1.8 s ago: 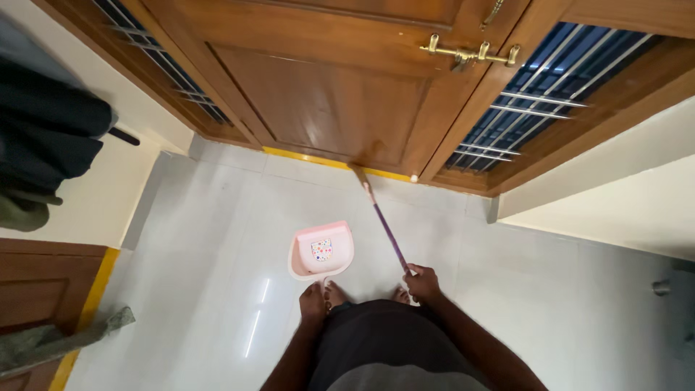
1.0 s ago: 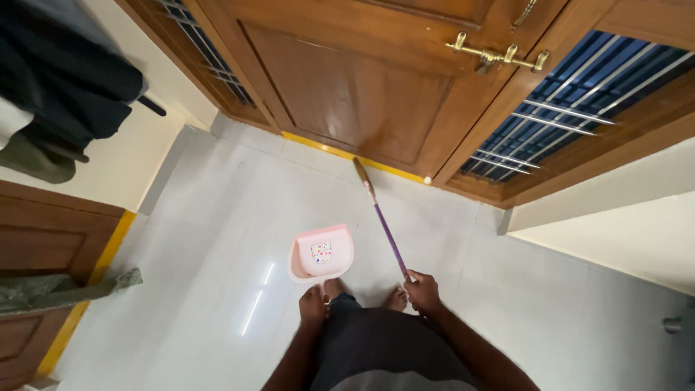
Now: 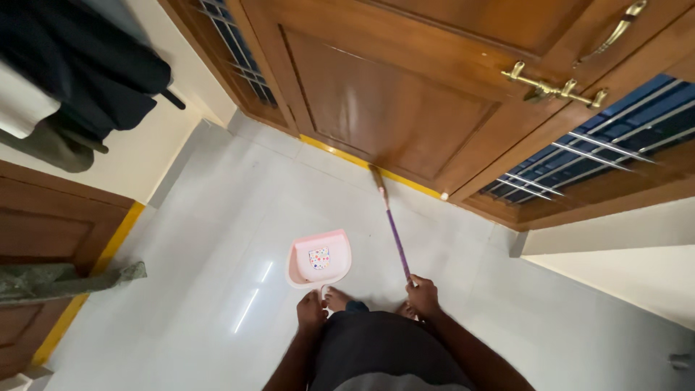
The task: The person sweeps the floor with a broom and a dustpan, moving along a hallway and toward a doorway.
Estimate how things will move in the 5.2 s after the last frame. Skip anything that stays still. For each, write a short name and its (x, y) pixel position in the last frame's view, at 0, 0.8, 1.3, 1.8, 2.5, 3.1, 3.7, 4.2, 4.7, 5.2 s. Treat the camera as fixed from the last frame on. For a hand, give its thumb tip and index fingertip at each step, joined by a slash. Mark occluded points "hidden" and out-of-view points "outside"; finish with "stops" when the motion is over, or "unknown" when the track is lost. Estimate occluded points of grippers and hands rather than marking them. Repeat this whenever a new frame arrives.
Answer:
pink dustpan: (319, 260) (300, 249) (284, 255) (281, 263) (299, 255) (299, 266) (313, 272) (313, 288) (303, 322) (294, 337)
broom with purple handle: (393, 226) (378, 215) (346, 223) (361, 223) (361, 199) (355, 193) (353, 200) (364, 206) (330, 218) (344, 249)
left hand: (314, 285)/(325, 293) (295, 277)/(304, 279) (282, 282)/(292, 285) (281, 291)/(291, 294) (302, 282)/(314, 288) (310, 293)/(321, 294) (328, 295)/(341, 296) (332, 311)/(342, 310) (324, 343)/(339, 341) (319, 359)/(331, 355)
right hand: (406, 282)/(408, 272) (389, 268)/(393, 258) (365, 273)/(369, 263) (372, 265)/(372, 267) (387, 244)/(388, 233) (386, 234)/(384, 224) (396, 229)/(391, 222) (394, 235)/(392, 233) (377, 248)/(373, 238) (380, 272)/(383, 277)

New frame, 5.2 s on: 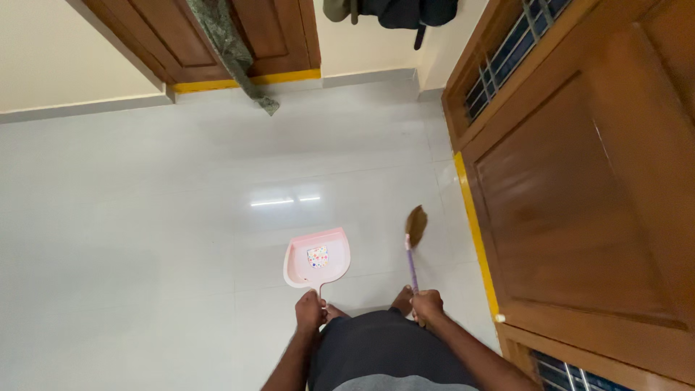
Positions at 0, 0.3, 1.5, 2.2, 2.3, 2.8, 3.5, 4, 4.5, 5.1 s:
pink dustpan: (317, 258) (312, 262) (297, 277) (332, 271) (335, 272) (354, 277) (357, 288) (341, 306) (320, 323) (303, 327)
broom with purple handle: (410, 254) (398, 238) (375, 226) (387, 247) (401, 237) (390, 239) (413, 230) (369, 263) (382, 240) (336, 278)
left hand: (313, 290)/(322, 298) (308, 295)/(316, 301) (296, 307)/(306, 314) (334, 299)/(347, 310) (337, 302)/(350, 312) (361, 307)/(372, 312) (366, 315)/(378, 318) (353, 335)/(359, 333) (335, 351)/(348, 349) (318, 356)/(331, 354)
right hand: (413, 298)/(410, 304) (408, 290)/(410, 283) (396, 292)/(401, 278) (429, 290)/(424, 281) (436, 282)/(430, 273) (446, 282)/(438, 269) (452, 274)/(445, 263) (427, 290)/(417, 282) (416, 275)/(412, 267) (393, 299)/(385, 289)

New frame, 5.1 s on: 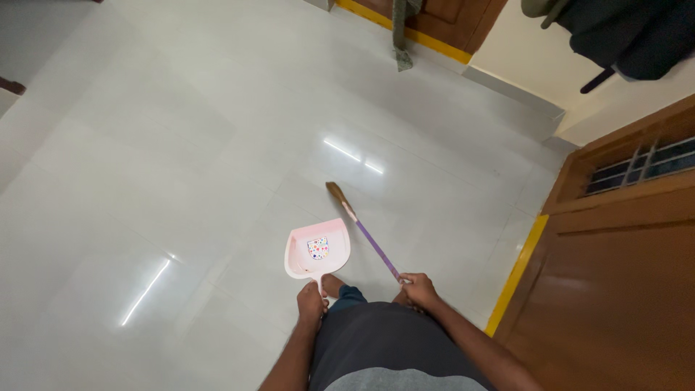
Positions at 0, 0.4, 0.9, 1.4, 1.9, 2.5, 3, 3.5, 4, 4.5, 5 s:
pink dustpan: (317, 250) (308, 252) (298, 245) (284, 240) (274, 241) (282, 233) (289, 228) (297, 222) (301, 223) (294, 221) (271, 231)
broom with purple handle: (367, 234) (391, 221) (361, 204) (352, 212) (356, 195) (341, 198) (364, 171) (346, 189) (376, 169) (337, 184) (348, 167)
left hand: (313, 279)/(324, 285) (306, 281)/(316, 286) (297, 273)/(308, 279) (284, 269)/(296, 273) (274, 271)/(283, 272) (282, 261)/(293, 264) (291, 255)/(304, 260) (300, 249)/(313, 253) (305, 251)/(318, 257) (297, 250)/(309, 253) (276, 257)/(288, 260)
right hand: (402, 284)/(400, 272) (406, 271)/(405, 261) (386, 259)/(386, 247) (379, 259)/(381, 250) (370, 251)/(374, 239) (373, 240)/(372, 232) (382, 220)/(382, 210) (384, 226)/(383, 220) (397, 214)/(394, 207) (375, 222)/(373, 215) (365, 209)/(368, 201)

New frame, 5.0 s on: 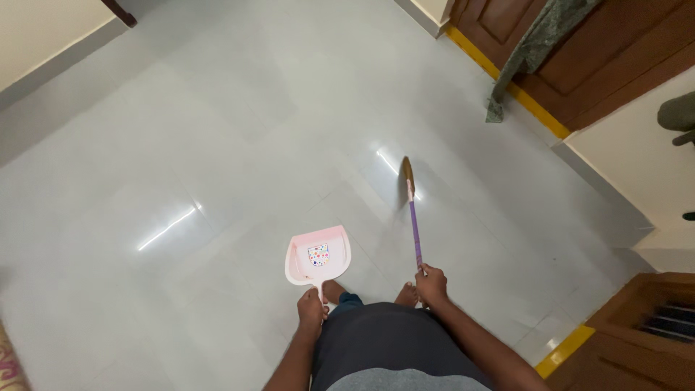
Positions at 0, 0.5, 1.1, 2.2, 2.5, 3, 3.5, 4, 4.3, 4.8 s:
pink dustpan: (318, 256) (305, 250) (277, 251) (269, 233) (276, 216) (286, 206) (285, 204) (273, 202) (259, 204) (252, 206)
broom with purple handle: (414, 219) (357, 217) (383, 206) (361, 185) (369, 165) (328, 181) (364, 167) (326, 170) (331, 171) (304, 164)
left hand: (314, 285)/(325, 292) (301, 279)/(312, 284) (274, 279)/(284, 284) (265, 262)/(275, 268) (272, 244)/(282, 251) (282, 233)/(293, 239) (281, 231)/(292, 237) (269, 227)/(279, 236) (255, 231)/(265, 234) (249, 232)/(260, 236)
right hand: (417, 270)/(421, 261) (387, 274)/(389, 264) (382, 256)/(388, 249) (368, 236)/(373, 230) (371, 222)/(375, 214) (365, 227)/(365, 221) (374, 216)/(376, 208) (351, 218)/(353, 212) (348, 218)/(351, 211) (331, 216)/(334, 210)

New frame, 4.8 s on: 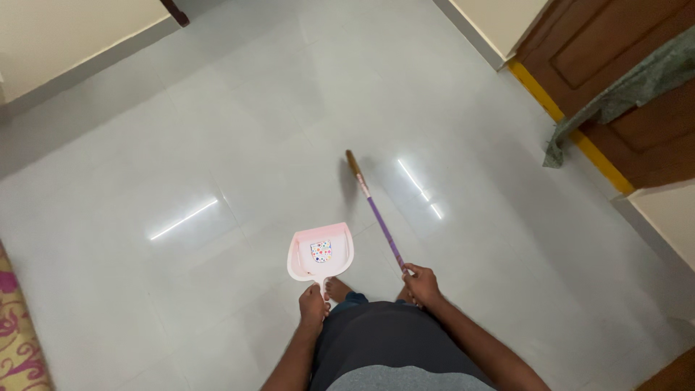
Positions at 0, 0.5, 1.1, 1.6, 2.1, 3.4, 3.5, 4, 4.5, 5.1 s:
pink dustpan: (320, 253) (303, 255) (299, 245) (294, 242) (290, 248) (286, 198) (289, 195) (287, 184) (291, 181) (279, 177)
broom with purple handle: (377, 213) (366, 219) (394, 204) (370, 213) (385, 205) (350, 155) (342, 157) (375, 157) (381, 145) (380, 159)
left hand: (317, 282)/(327, 287) (302, 284)/(313, 288) (294, 272)/(304, 279) (288, 270)/(297, 275) (284, 276)/(294, 281) (282, 225)/(292, 230) (285, 221)/(295, 226) (284, 210)/(295, 218) (285, 205)/(294, 211) (272, 200)/(281, 207)
right hand: (404, 274)/(405, 265) (393, 270)/(394, 261) (393, 259)/(398, 249) (381, 269)/(385, 259) (384, 259)/(388, 252) (370, 208)/(373, 201) (369, 207)/(368, 202) (384, 204)/(385, 199) (379, 196)/(383, 191) (373, 204)/(371, 203)

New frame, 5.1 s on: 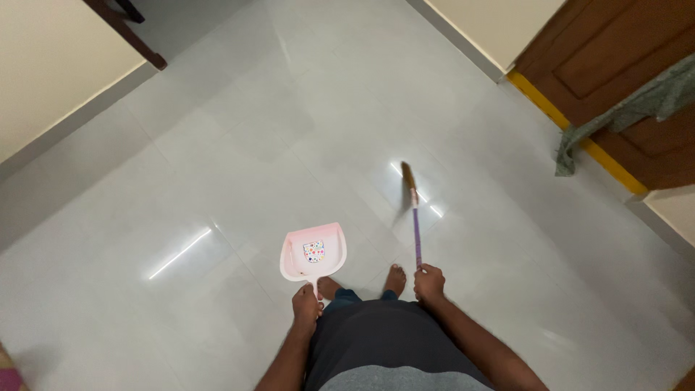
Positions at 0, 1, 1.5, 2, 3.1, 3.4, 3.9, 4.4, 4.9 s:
pink dustpan: (313, 253) (298, 245) (286, 241) (273, 242) (266, 208) (271, 203) (277, 189) (280, 183) (267, 182)
broom with purple handle: (416, 218) (366, 214) (366, 194) (337, 216) (344, 178) (352, 155) (336, 165) (358, 144) (319, 162)
left hand: (310, 281)/(320, 287) (295, 274)/(305, 279) (283, 270)/(294, 274) (270, 270)/(281, 272) (265, 236)/(277, 243) (271, 230)/(282, 234) (279, 211)/(291, 220) (275, 212)/(288, 218) (262, 207)/(273, 215)
right hand: (417, 270)/(413, 265) (388, 264)/(389, 258) (377, 253)/(381, 244) (362, 266)/(365, 257) (364, 225)/(363, 220) (364, 207)/(366, 199) (364, 204)/(366, 203) (366, 196)/(370, 189) (344, 204)/(344, 202)

